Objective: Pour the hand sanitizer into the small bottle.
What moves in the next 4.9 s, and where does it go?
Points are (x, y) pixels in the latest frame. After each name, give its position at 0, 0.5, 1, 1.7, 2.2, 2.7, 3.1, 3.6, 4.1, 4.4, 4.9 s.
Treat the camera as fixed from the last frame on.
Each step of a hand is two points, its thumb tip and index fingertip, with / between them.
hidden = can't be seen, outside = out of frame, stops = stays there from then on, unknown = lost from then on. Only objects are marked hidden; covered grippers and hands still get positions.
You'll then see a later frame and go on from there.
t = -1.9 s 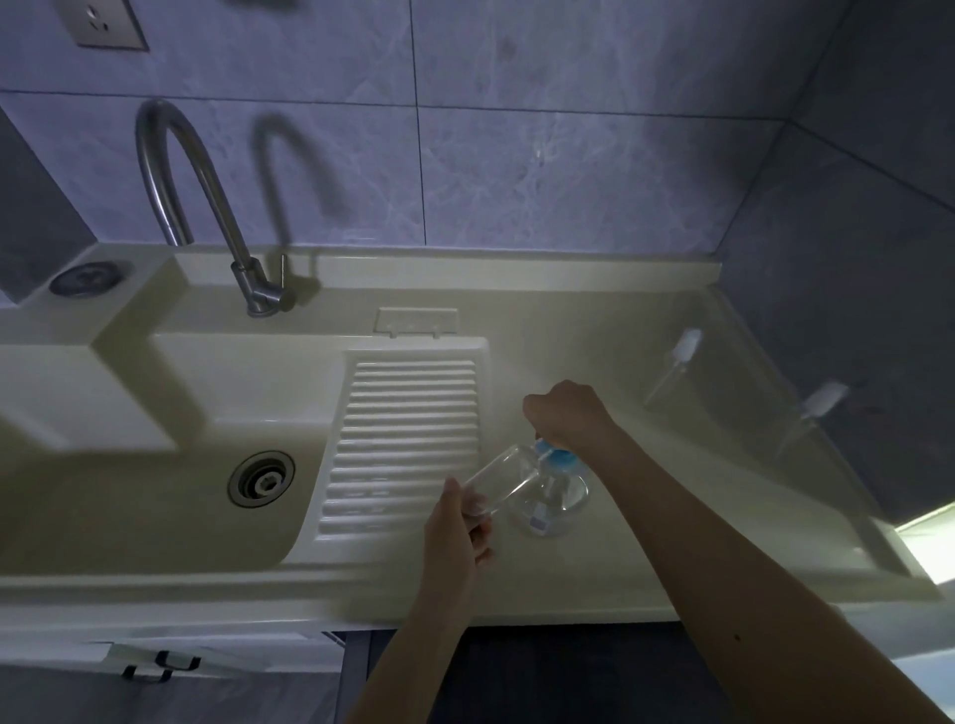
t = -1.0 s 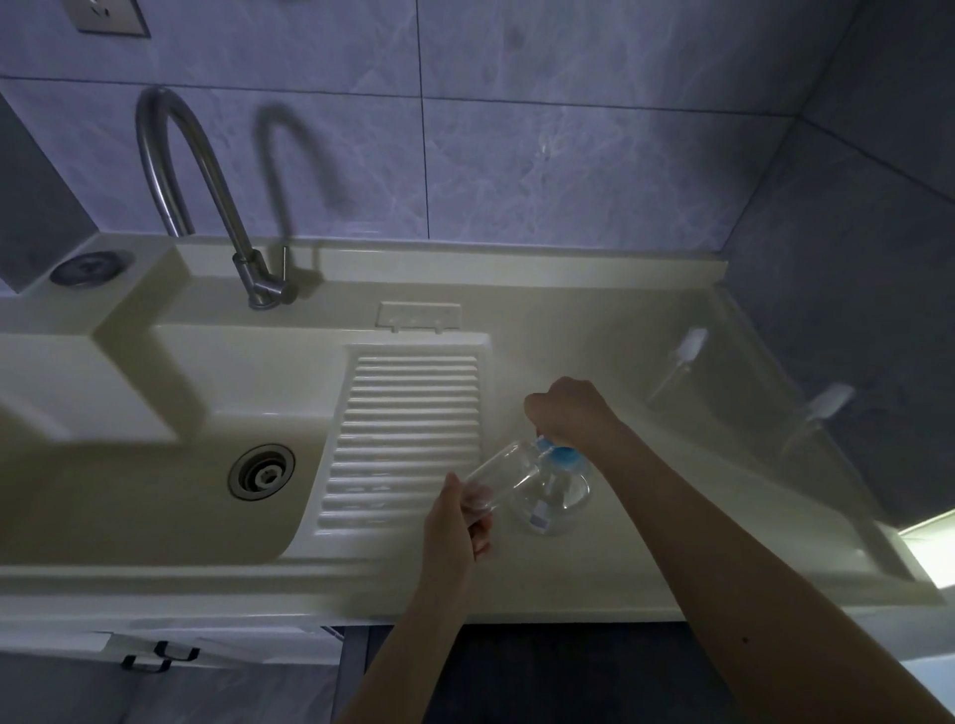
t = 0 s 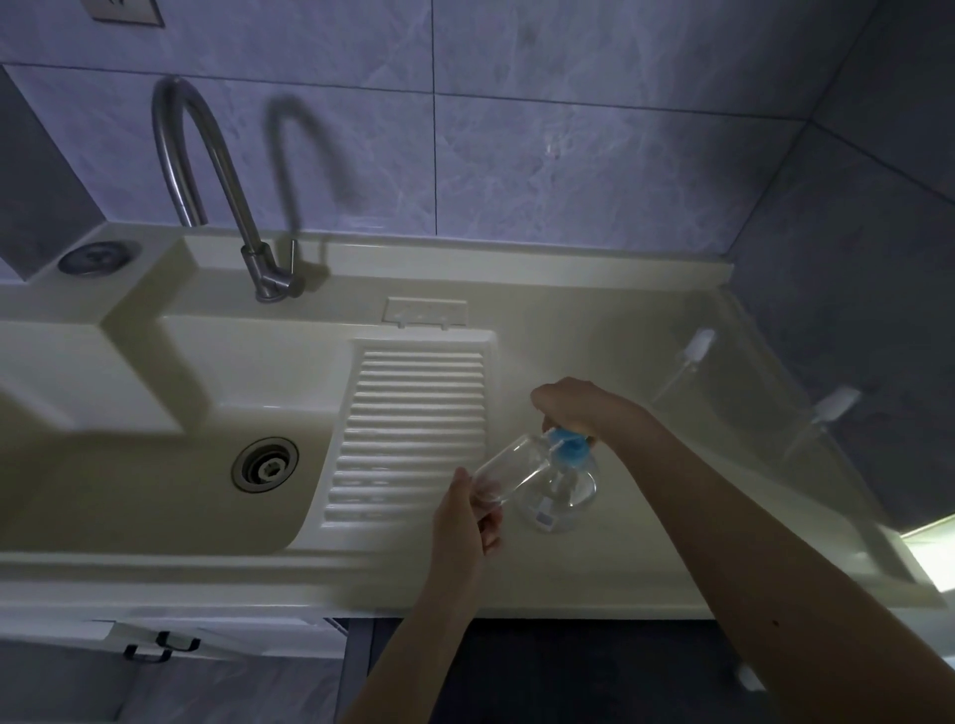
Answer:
right hand: (544, 403)/(545, 418) (547, 401)/(545, 418) (547, 410)/(541, 434) (546, 412)/(541, 432) (528, 402)/(538, 426) (540, 411)/(542, 432) (543, 415)/(546, 432) (539, 409)/(537, 429) (547, 416)/(542, 436) (538, 409)/(541, 427) (545, 415)/(545, 440)

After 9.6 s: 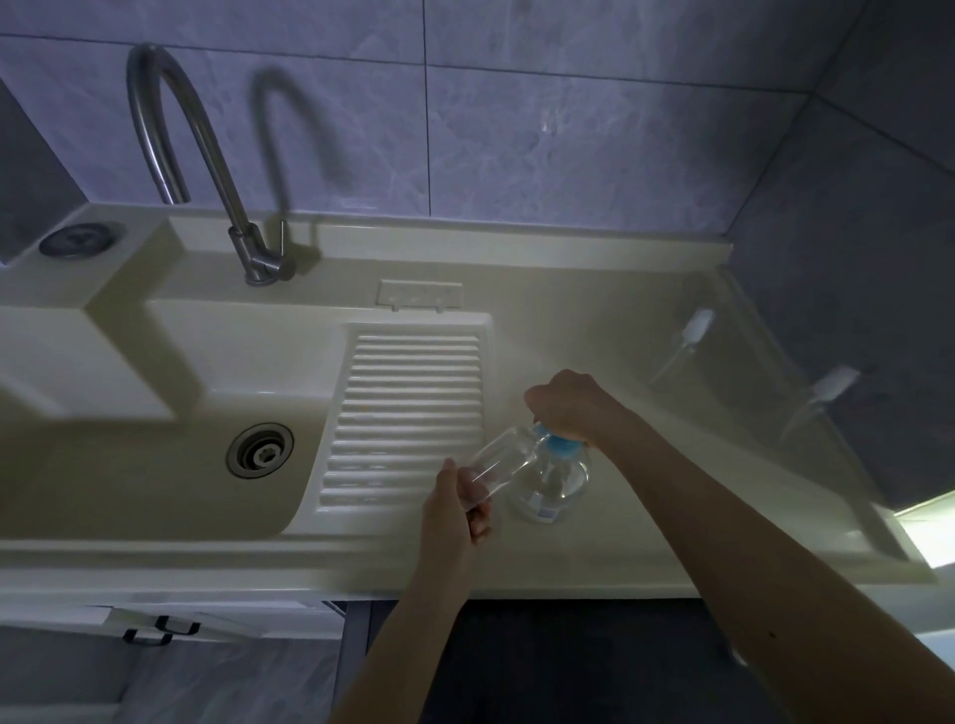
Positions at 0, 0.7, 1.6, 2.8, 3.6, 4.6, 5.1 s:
left hand: (452, 460)/(487, 480) (445, 457)/(476, 483) (450, 455)/(483, 481) (453, 463)/(483, 490) (450, 462)/(478, 490) stops
right hand: (537, 402)/(538, 422) (519, 395)/(527, 409) (523, 378)/(534, 413) (527, 381)/(533, 416) (526, 396)/(534, 421) (499, 386)/(524, 418) (527, 408)/(536, 425)

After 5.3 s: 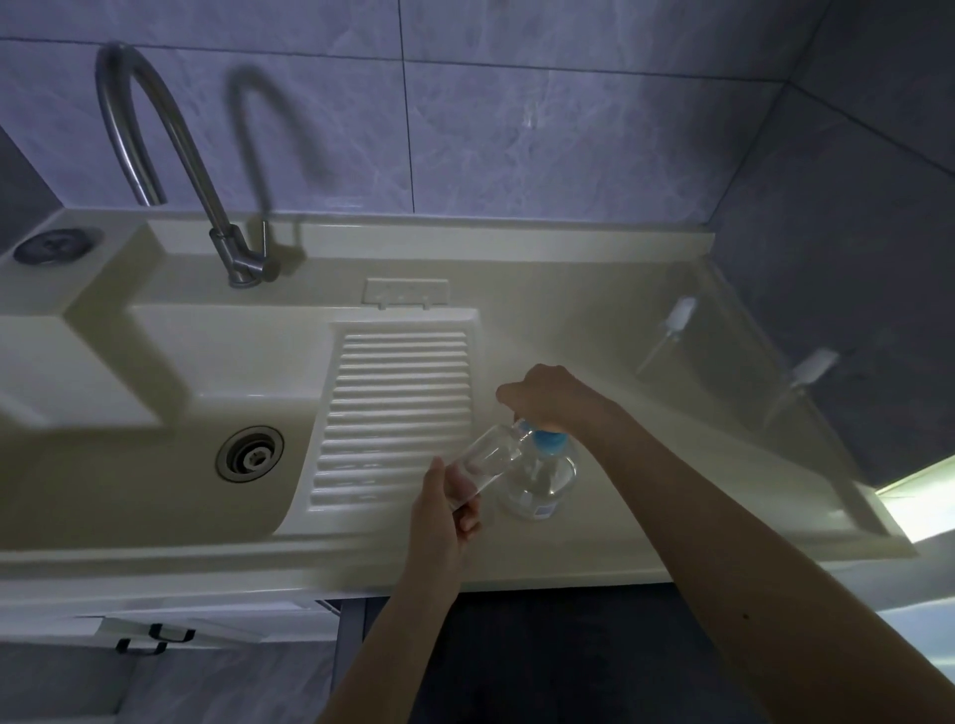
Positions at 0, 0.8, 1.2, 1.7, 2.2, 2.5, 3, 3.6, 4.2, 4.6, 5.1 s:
left hand: (442, 457)/(468, 486) (440, 455)/(466, 483) (439, 452)/(468, 480) (438, 450)/(466, 482) (434, 442)/(455, 484) (431, 439)/(455, 484) (430, 440)/(449, 484) (431, 446)/(457, 482) stops
right hand: (508, 401)/(518, 415) (511, 392)/(514, 406) (524, 405)/(528, 412) (513, 396)/(523, 406) (522, 400)/(524, 413) (502, 390)/(511, 409) (517, 395)/(521, 412) (510, 379)/(521, 409) (531, 358)/(504, 391) (560, 391)/(515, 423) (561, 398)/(516, 437)

